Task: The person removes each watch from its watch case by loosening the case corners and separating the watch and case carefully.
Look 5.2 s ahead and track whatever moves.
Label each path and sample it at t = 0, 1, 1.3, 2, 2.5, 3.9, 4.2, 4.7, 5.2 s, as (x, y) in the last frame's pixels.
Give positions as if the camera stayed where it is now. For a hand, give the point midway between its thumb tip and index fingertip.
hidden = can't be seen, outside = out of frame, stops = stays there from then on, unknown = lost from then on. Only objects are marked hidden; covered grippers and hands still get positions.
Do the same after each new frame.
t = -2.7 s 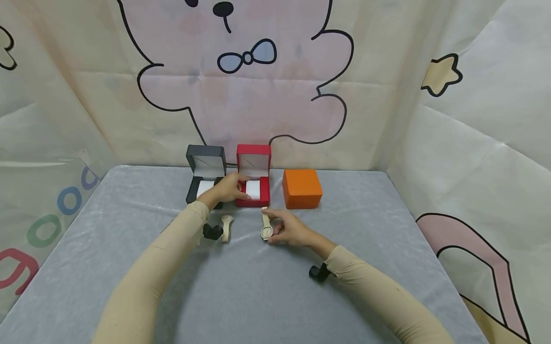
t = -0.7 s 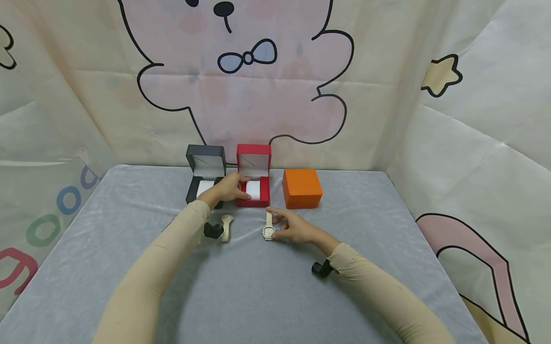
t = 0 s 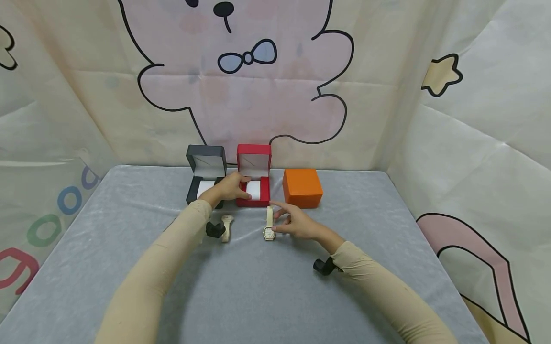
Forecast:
left hand: (254, 188) (256, 187) (255, 184) (267, 181) (281, 183) (304, 182) stops
right hand: (274, 216) (281, 212) (286, 209) (309, 199) (329, 186) (320, 195) stops

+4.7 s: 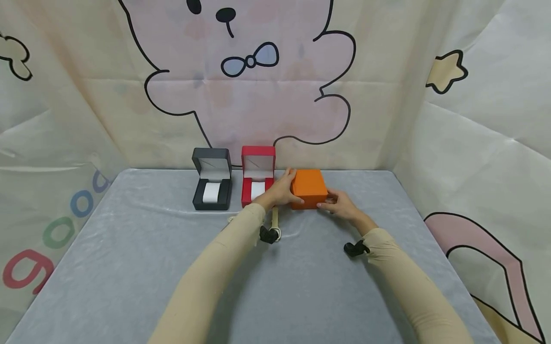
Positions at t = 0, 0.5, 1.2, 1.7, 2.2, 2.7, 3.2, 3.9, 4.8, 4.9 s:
left hand: (304, 184) (304, 185) (305, 178) (304, 174) (304, 170) (302, 163) (300, 157) (296, 156) (294, 168) (297, 171)

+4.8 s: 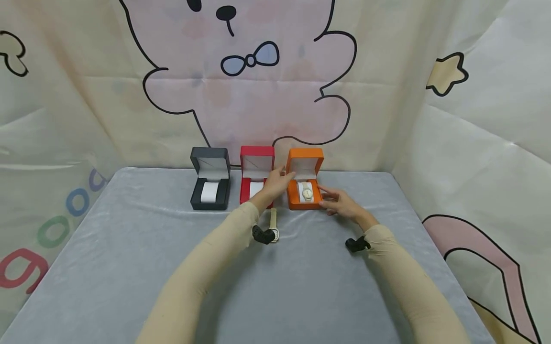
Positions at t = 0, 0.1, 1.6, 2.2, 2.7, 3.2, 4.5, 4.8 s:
cream round-faced watch: (307, 193) (307, 193) (307, 193) (307, 192) (309, 195) (311, 195) (309, 181) (307, 183)
left hand: (294, 168) (296, 172) (310, 190) (310, 191) (310, 191) (312, 190) (307, 177) (306, 181)

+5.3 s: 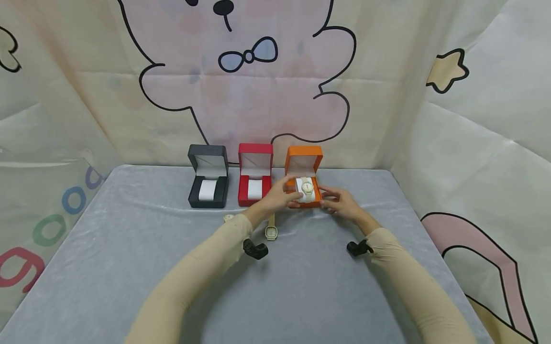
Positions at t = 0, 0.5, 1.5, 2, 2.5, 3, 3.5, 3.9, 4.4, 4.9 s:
white watch cushion: (303, 190) (306, 195) (304, 214) (305, 215) (301, 216) (298, 215) stops
cream round-faced watch: (307, 187) (309, 192) (308, 211) stops
left hand: (306, 186) (307, 190) (307, 209) (308, 210) (303, 210) (299, 211) stops
right hand: (324, 195) (328, 191) (309, 211) (305, 215) (303, 217) (301, 218) (302, 215) (300, 216) (303, 216) (303, 212)

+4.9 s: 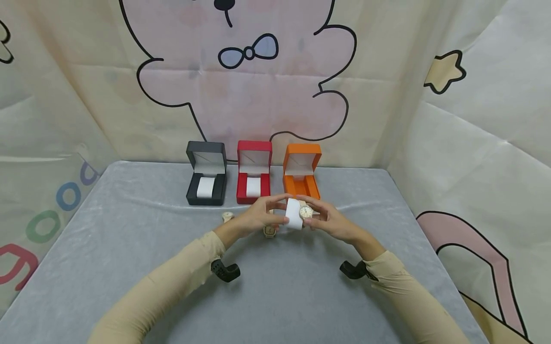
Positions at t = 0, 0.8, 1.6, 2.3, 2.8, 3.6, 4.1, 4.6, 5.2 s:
cream round-faced watch: (307, 211) (316, 205) (318, 207) (317, 205) (321, 204) (323, 207) (329, 203) (329, 205) (329, 207)
right hand: (303, 210) (315, 203) (326, 201) (321, 202) (327, 201) (329, 200) stops

